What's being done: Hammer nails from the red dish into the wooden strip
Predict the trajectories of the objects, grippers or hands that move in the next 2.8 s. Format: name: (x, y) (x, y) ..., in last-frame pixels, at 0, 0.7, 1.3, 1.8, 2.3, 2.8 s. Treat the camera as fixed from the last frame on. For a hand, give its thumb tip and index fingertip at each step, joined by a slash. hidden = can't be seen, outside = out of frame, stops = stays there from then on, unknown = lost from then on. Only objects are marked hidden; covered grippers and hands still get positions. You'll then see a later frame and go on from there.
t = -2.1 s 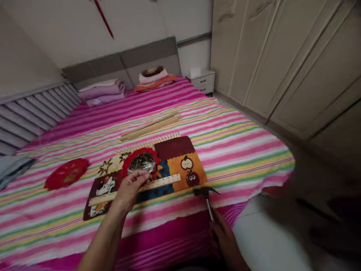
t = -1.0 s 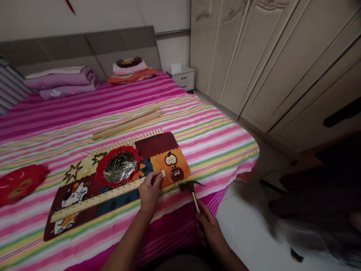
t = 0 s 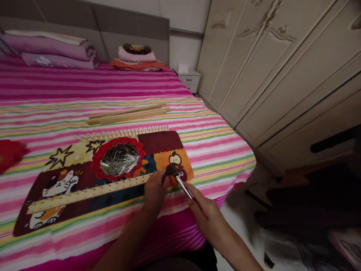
claw hammer: (184, 188) (204, 198) (205, 201) (207, 204) (203, 205) (194, 195)
small metal nail: hidden hidden (144, 166) (159, 175) stops
left hand: (168, 175)/(169, 176) (132, 160)/(134, 161) (146, 167)/(142, 165) (162, 176)/(159, 175) (161, 174)/(159, 173) (162, 176)/(163, 176)
right hand: (191, 199)/(184, 181) (208, 210)/(204, 196) (208, 213)/(204, 198) (210, 213)/(205, 199) (207, 216)/(203, 201) (199, 208)/(194, 191)

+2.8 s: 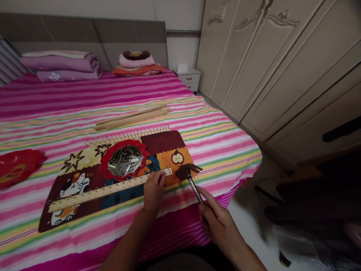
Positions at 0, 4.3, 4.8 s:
left hand: (165, 174)/(166, 174) (157, 175)/(155, 174) (158, 175)/(157, 173)

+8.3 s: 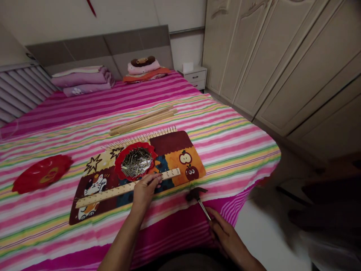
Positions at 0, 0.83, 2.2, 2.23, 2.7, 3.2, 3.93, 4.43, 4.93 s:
small metal nail: hidden hidden hidden hidden hidden hidden hidden (142, 161) (148, 177)
left hand: (161, 177)/(161, 175) (163, 176)/(163, 176) (139, 170)/(142, 168) (139, 168)/(143, 166) (143, 164)/(146, 166) (142, 166)/(147, 163) (143, 164)/(146, 164) (143, 164)/(143, 160) (148, 178)/(148, 176)

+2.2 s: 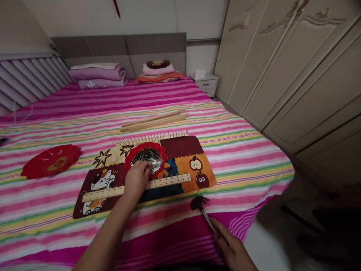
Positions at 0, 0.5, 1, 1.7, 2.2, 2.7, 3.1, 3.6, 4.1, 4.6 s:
claw hammer: (206, 218) (207, 218) (207, 217) (207, 217) (207, 218) (208, 218) (208, 218) (208, 218) (191, 199) (182, 199)
small metal nail: hidden hidden hidden hidden (154, 161) (161, 179) (164, 180) stops
left hand: (151, 168)/(154, 166) (153, 165)/(156, 166) (152, 166)/(156, 164) (153, 164)/(156, 165) (155, 165)/(154, 161) (162, 180)/(160, 177) (164, 181)/(162, 180) (165, 181)/(164, 180) (165, 182)/(166, 183) (165, 183)/(167, 185)

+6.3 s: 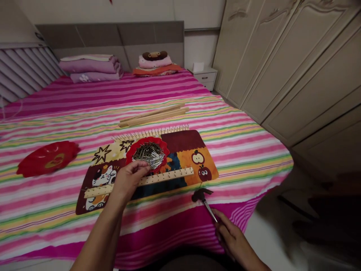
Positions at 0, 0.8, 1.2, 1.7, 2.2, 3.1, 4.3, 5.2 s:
claw hammer: (209, 209) (209, 211) (198, 199) (177, 189) (203, 208) (208, 209) (207, 209) (172, 191)
small metal nail: (150, 167) (162, 176) (162, 176) (162, 177) hidden hidden hidden hidden
small metal nail: hidden hidden hidden hidden hidden (141, 160) (155, 177) (156, 179)
left hand: (151, 168)/(149, 166) (161, 177)/(161, 176) (162, 179)/(164, 177) (162, 180)/(164, 178) (153, 177)/(155, 176) (143, 162)/(143, 159) (155, 179)/(155, 178) (157, 181)/(160, 183)
right hand: (216, 220)/(210, 209) (217, 221)/(210, 210) (207, 217)/(200, 199) (184, 200)/(176, 183) (211, 221)/(203, 208) (215, 218)/(210, 208) (214, 218)/(209, 209) (179, 203)/(172, 187)

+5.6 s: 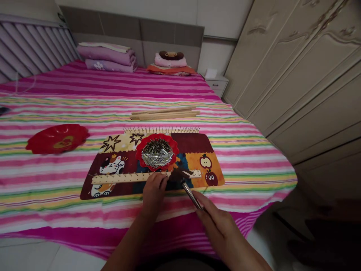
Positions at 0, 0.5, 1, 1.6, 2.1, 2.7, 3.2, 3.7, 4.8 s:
claw hammer: (191, 195) (208, 212) (207, 211) (207, 211) (208, 212) (208, 213) (206, 214) (180, 188) (209, 211)
small metal nail: hidden hidden hidden (155, 153) (156, 177) (159, 175) (160, 175) (161, 176) hidden
left hand: (165, 177)/(168, 179) (152, 159)/(152, 159) (152, 157)/(152, 159) (154, 157)/(156, 154) (156, 179)/(156, 176) (158, 177)/(158, 174) (160, 176)/(159, 175) (160, 178)/(161, 177) (151, 154)/(148, 156)
right hand: (199, 210)/(191, 191) (215, 221)/(209, 211) (214, 221)/(209, 209) (214, 220)/(208, 210) (213, 220)/(208, 211) (214, 221)/(208, 212) (212, 224)/(207, 213) (187, 201)/(179, 185) (215, 221)/(209, 213)

